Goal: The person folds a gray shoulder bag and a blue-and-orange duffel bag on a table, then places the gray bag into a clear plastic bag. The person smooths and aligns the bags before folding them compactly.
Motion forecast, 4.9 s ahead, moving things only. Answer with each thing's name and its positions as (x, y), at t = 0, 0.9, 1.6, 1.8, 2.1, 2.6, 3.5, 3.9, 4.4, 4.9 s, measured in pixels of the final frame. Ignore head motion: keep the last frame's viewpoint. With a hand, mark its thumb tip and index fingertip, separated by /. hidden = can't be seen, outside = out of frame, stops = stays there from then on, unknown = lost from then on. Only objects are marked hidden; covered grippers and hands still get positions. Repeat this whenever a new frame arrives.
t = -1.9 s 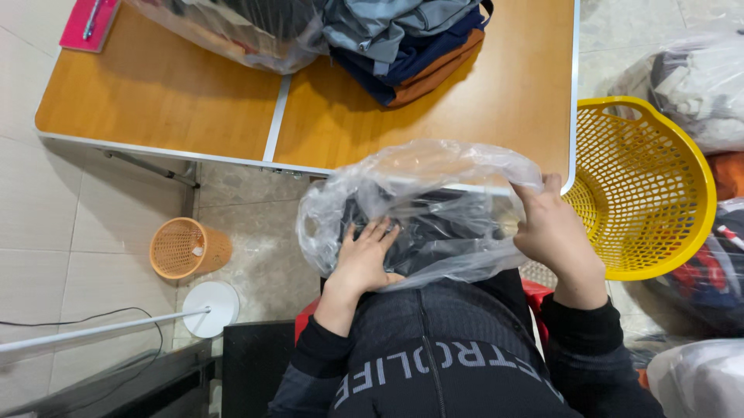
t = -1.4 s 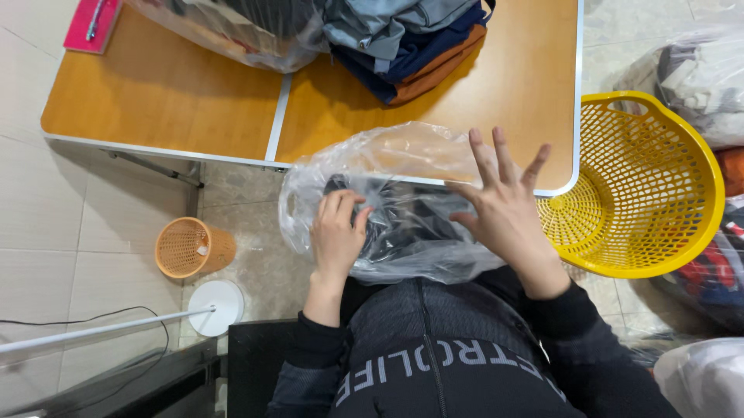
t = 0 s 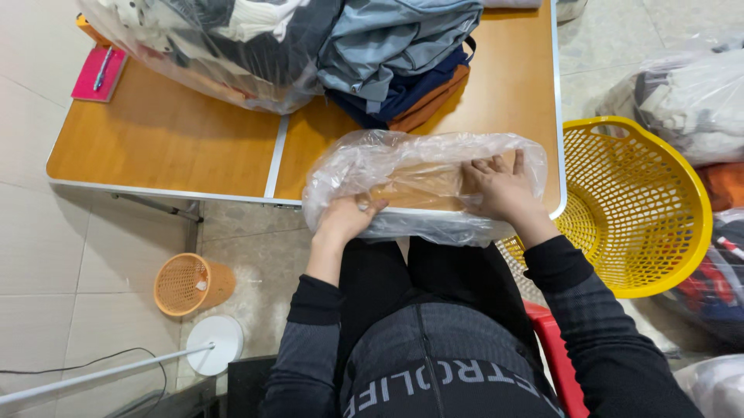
empty clear plastic bag: (423, 188) (415, 201) (419, 200) (418, 209) (421, 211) (418, 206) (418, 223) (413, 224) (415, 224) (417, 219)
left hand: (385, 203)/(363, 198) (382, 182)/(370, 152) (398, 222)/(366, 168) (397, 209)/(367, 167) (408, 202)/(395, 180) (442, 246)/(436, 245) (405, 208)/(401, 182) (412, 230)/(415, 214) (364, 218)/(363, 207) (326, 225)/(305, 207)
right hand: (461, 209)/(469, 160) (447, 245)/(429, 212) (444, 214)/(450, 160) (443, 221)/(442, 170) (447, 214)/(442, 183) (478, 180)/(467, 156) (481, 216)/(472, 172) (477, 222)/(479, 189) (487, 220)/(504, 169) (521, 208)/(507, 168)

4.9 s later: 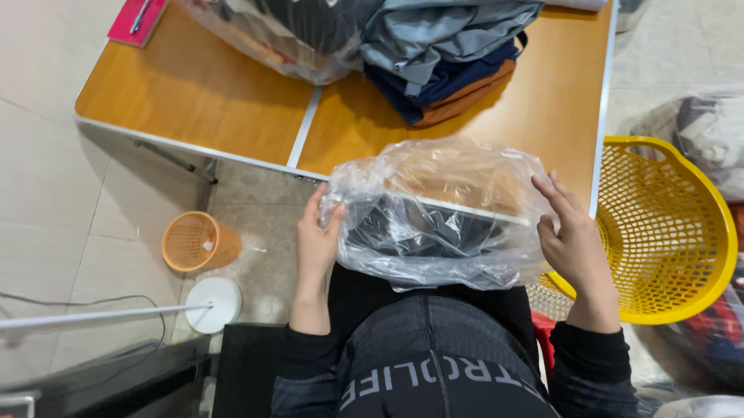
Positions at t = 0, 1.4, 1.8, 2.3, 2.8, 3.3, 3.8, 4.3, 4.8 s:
empty clear plastic bag: (437, 214) (475, 163) (467, 168) (460, 157) (453, 178) (456, 176) (451, 188) (458, 174) (465, 186)
left hand: (344, 206)/(326, 184) (431, 191)/(437, 169) (427, 203)/(430, 172) (433, 199)/(429, 165) (502, 207)/(513, 178) (494, 197)/(510, 163) (450, 209)/(450, 175) (445, 226)/(458, 186) (449, 195)/(457, 174)
right hand: (545, 219)/(538, 176) (436, 199)/(442, 152) (431, 194)/(434, 149) (522, 162)/(588, 122) (536, 203)/(593, 152) (544, 182)/(580, 137) (522, 168)/(527, 136) (484, 144)/(490, 104) (473, 199)/(487, 144)

